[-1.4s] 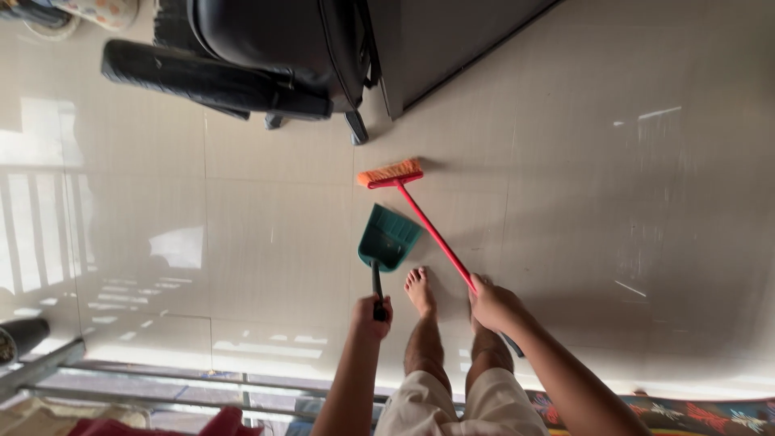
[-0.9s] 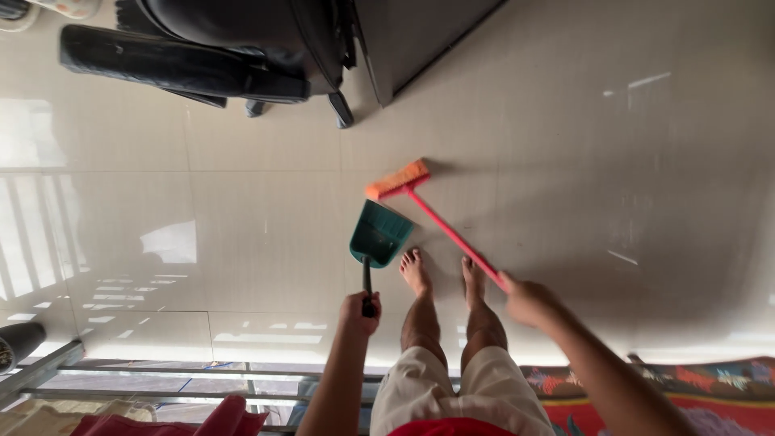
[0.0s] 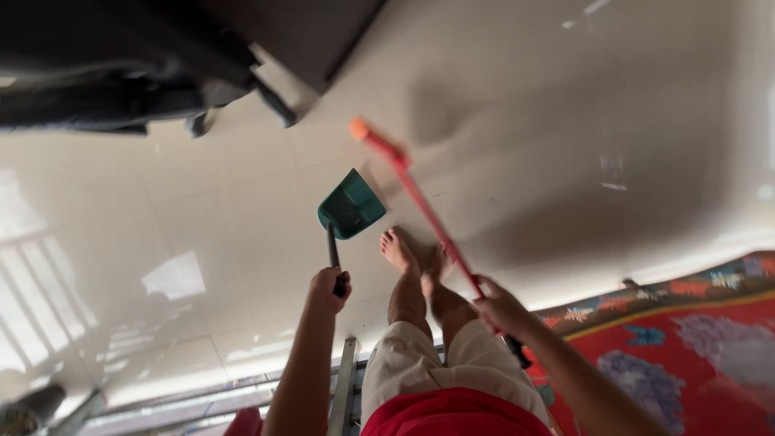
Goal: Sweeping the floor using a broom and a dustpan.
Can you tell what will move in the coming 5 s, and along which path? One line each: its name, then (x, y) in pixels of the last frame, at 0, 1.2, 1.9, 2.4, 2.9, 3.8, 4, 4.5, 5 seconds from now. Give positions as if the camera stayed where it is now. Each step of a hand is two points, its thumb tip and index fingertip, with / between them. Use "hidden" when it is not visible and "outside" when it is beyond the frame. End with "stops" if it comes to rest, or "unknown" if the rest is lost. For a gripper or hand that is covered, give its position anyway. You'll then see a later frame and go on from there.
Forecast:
red broom with orange bristles: (430, 218) (514, 209) (524, 195) (696, 144) (578, 107) outside outside (416, 245) (501, 69)
green dustpan with black handle: (346, 212) (390, 185) (444, 147) (534, 113) (497, 99) (458, 149) (469, 157) (475, 221) (471, 260)
left hand: (338, 266)/(342, 268) (371, 222)/(375, 224) (420, 183)/(422, 187) (517, 141)/(518, 143) (489, 150)/(491, 152) (498, 201)/(506, 195) (511, 204)/(517, 200) (542, 243)/(540, 239) (534, 270)/(533, 270)
right hand: (473, 301)/(474, 277) (506, 274)/(511, 256) (539, 276)/(533, 271) (644, 206)/(640, 202) (612, 199)/(616, 182) outside outside (457, 195)/(442, 196) (590, 31)/(568, 22)

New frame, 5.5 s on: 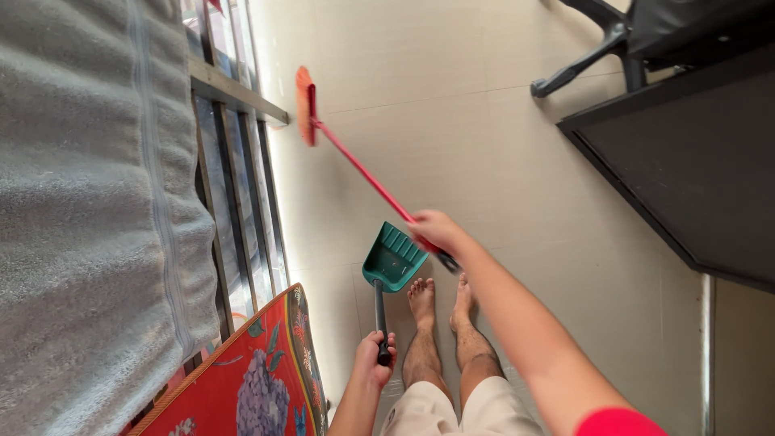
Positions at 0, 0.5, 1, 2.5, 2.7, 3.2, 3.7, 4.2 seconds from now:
red broom with orange bristles: (368, 177) (408, 171) (346, 97) (556, 191) (619, 275) (533, 256) (591, 289) (438, 277)
green dustpan with black handle: (390, 265) (352, 234) (361, 205) (472, 233) (501, 244) (479, 293) (426, 300) (397, 322)
left hand: (380, 332)/(382, 330) (362, 303)/(362, 301) (368, 272)/(370, 270) (438, 294)/(440, 293) (459, 302)/(464, 302) (452, 352)/(455, 353) (403, 366)/(406, 366) (381, 394)/(384, 392)
right hand: (409, 224)/(406, 227) (472, 219)/(470, 216) (415, 141)/(411, 137) (586, 263)/(584, 256) (646, 362)/(648, 348) (580, 320)/(578, 317) (647, 348)/(648, 347) (504, 322)/(506, 314)

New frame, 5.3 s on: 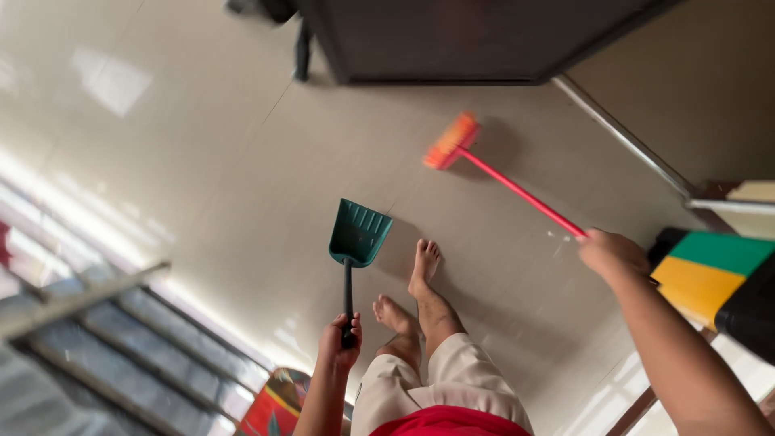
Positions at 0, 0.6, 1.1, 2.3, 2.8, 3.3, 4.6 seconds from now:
red broom with orange bristles: (524, 194) (539, 202) (515, 214) (426, 202) (435, 270) (425, 201) (280, 334)
green dustpan with black handle: (357, 242) (400, 186) (410, 175) (436, 147) (428, 136) (442, 140) (412, 229)
left hand: (344, 313)/(349, 313) (355, 240)/(364, 244) (347, 202)/(349, 208) (395, 133)/(391, 140) (391, 120)/(386, 124) (394, 121)/(391, 123) (381, 193)/(383, 192)
right hand: (579, 233)/(586, 238) (570, 253)/(572, 256) (525, 265)/(522, 269) (381, 245)/(387, 241) (369, 247)/(392, 264) (359, 232)/(368, 229) (251, 297)/(253, 298)

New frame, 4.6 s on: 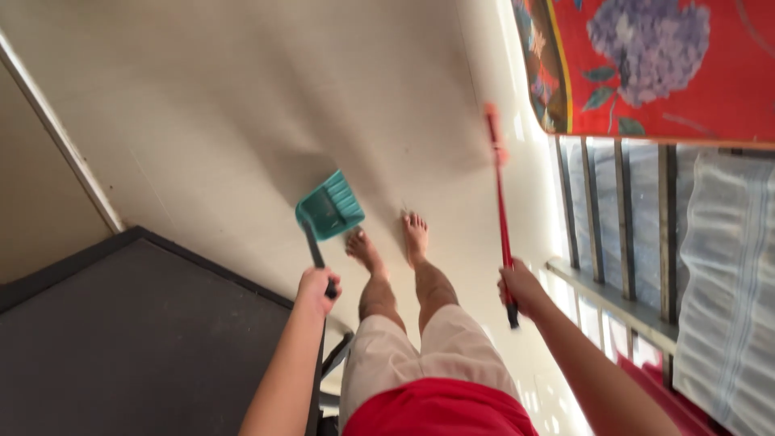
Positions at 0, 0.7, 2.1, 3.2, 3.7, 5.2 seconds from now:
red broom with orange bristles: (503, 216) (419, 192) (364, 144) (319, 50) outside outside
green dustpan with black handle: (325, 214) (331, 195) (324, 145) (303, 132) (258, 107) (255, 102)
left hand: (331, 270)/(329, 269) (322, 251)/(325, 253) (323, 161)/(328, 165) (290, 156)/(300, 153) (230, 137)/(253, 126) outside
right hand: (496, 274)/(496, 264) (454, 264)/(449, 249) (377, 189)/(385, 190) (392, 97)/(391, 95) outside outside

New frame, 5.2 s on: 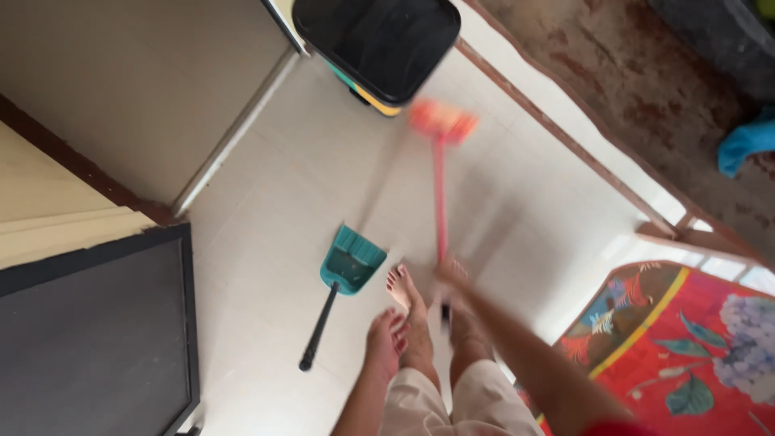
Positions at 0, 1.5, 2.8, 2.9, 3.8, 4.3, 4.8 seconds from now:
red broom with orange bristles: (440, 206) (541, 289) (569, 352) (523, 336) (447, 232) (438, 238) (426, 253)
green dustpan with black handle: (348, 269) (348, 269) (348, 269) (348, 269) (348, 269) (347, 268) (328, 310)
left hand: (389, 316)/(394, 312) (417, 322)/(422, 318) (432, 366)/(434, 362) (420, 372)/(423, 366) (330, 369)/(333, 363) (325, 324)/(333, 324) (321, 358)/(324, 357)
right hand: (439, 266)/(451, 248) (541, 370)/(538, 362) (527, 404)/(543, 391) (464, 381)/(491, 373) (437, 290)/(444, 284) (494, 303)/(485, 279) (445, 325)/(447, 308)

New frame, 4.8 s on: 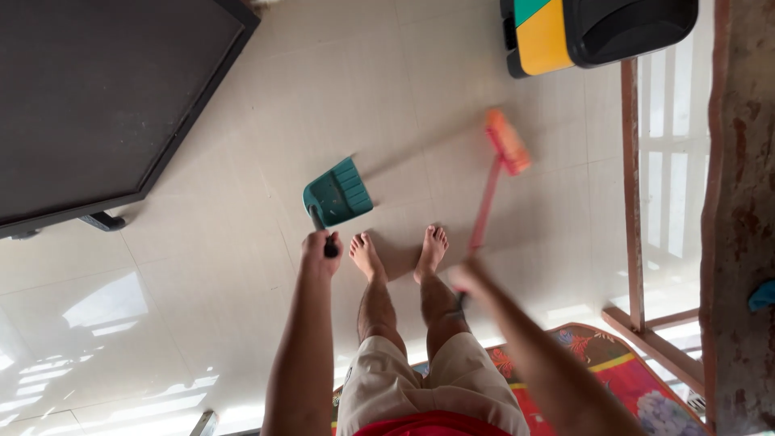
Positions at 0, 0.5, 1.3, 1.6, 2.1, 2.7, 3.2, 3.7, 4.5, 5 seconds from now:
red broom with orange bristles: (486, 206) (375, 239) (352, 257) (463, 230) (344, 297) (334, 170) (293, 324) (263, 149) (209, 190) (273, 270)
green dustpan with black handle: (332, 199) (329, 197) (331, 197) (324, 220) (335, 251) (306, 254) (302, 254) (300, 239) stops
left hand: (328, 230)/(329, 232) (311, 228)/(316, 230) (321, 243)/(326, 245) (315, 287)/(315, 283) (329, 298)/(331, 296) (288, 307)/(296, 302) (287, 305)/(292, 300) (275, 284)/(281, 278) (278, 292)/(280, 285) (275, 292)/(280, 285)
right hand: (460, 274)/(466, 262) (399, 297)/(398, 283) (387, 314)/(390, 286) (488, 299)/(490, 271) (359, 352)/(363, 333) (362, 225)/(365, 202) (338, 374)/(335, 345) (311, 191)/(300, 157) (267, 216)/(251, 190) (329, 290)/(310, 260)

